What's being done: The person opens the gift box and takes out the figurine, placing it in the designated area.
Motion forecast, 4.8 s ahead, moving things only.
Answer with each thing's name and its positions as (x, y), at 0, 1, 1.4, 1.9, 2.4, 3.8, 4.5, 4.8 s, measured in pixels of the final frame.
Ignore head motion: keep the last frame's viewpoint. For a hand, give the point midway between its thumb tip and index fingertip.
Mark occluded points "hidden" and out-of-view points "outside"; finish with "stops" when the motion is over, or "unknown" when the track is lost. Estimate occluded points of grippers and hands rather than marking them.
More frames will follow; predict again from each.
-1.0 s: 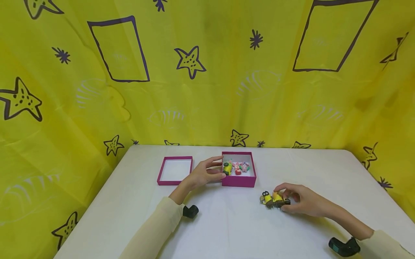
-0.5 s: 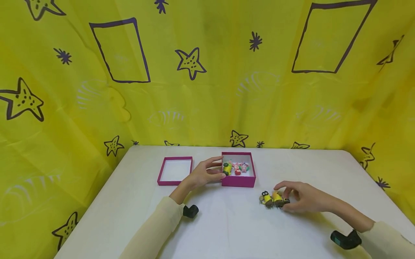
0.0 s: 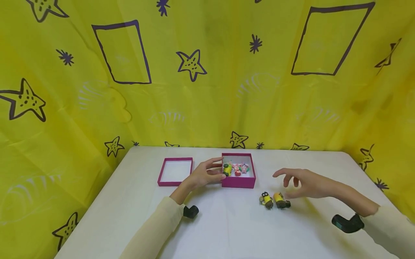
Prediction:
yellow and green minion figurine: (228, 169) (228, 169) (228, 169) (228, 169) (228, 169) (230, 167) (238, 162) (243, 161)
right hand: (282, 188) (258, 167) (244, 165) (233, 167) (230, 170) (231, 169) (240, 163) (245, 162)

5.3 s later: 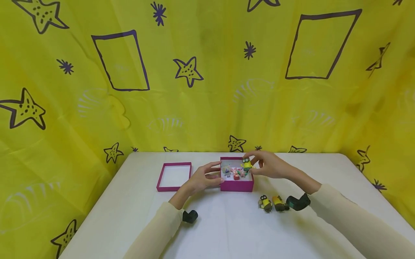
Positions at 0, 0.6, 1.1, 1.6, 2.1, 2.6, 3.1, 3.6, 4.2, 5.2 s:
yellow and green minion figurine: (247, 165) (263, 169) (277, 178) (288, 189) (293, 198) (292, 200) stops
right hand: (250, 166) (265, 171) (280, 179) (291, 189) (296, 197) (295, 199) (295, 200) (296, 200) (294, 199) (285, 174)

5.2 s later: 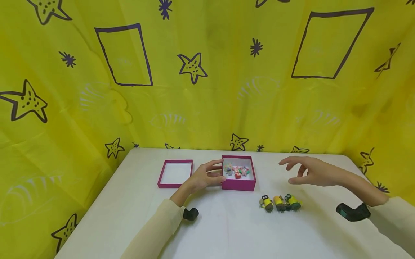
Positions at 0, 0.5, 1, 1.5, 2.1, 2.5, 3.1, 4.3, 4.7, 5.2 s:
right hand: (288, 174) (275, 159) (263, 157) (255, 158) (244, 164) (242, 169) (243, 172) (244, 175) (243, 172) (243, 171)

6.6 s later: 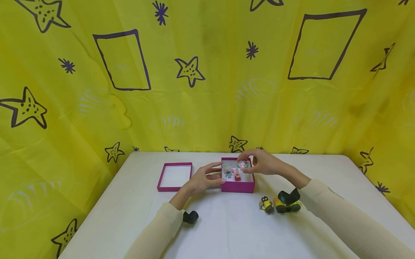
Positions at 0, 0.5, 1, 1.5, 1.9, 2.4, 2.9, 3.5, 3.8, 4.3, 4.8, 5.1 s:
pink and green figurine: (243, 165) (246, 164) (255, 164) (265, 165) (269, 167) (269, 170) (266, 174) (263, 178) stops
right hand: (243, 167) (246, 167) (256, 167) (265, 168) (270, 170) (271, 173) (268, 176) (264, 179) (264, 181) stops

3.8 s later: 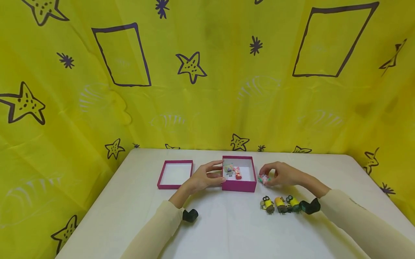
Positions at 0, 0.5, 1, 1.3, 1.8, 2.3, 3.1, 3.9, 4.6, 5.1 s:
right hand: (265, 181) (264, 182) (264, 183) (264, 183) (265, 181) (267, 172) (260, 159) (244, 165) (240, 172) (240, 176)

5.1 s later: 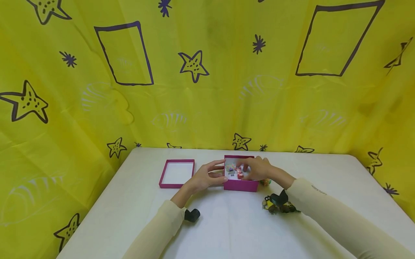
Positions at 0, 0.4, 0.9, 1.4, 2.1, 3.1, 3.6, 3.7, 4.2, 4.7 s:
pink and red figurine: (239, 173) (240, 172) (240, 173) (241, 172) (243, 168) (247, 165) (259, 164) (262, 165) (270, 168) (273, 173)
right hand: (242, 175) (242, 176) (243, 176) (243, 176) (245, 170) (250, 167) (262, 166) (264, 167) (272, 170) (275, 175)

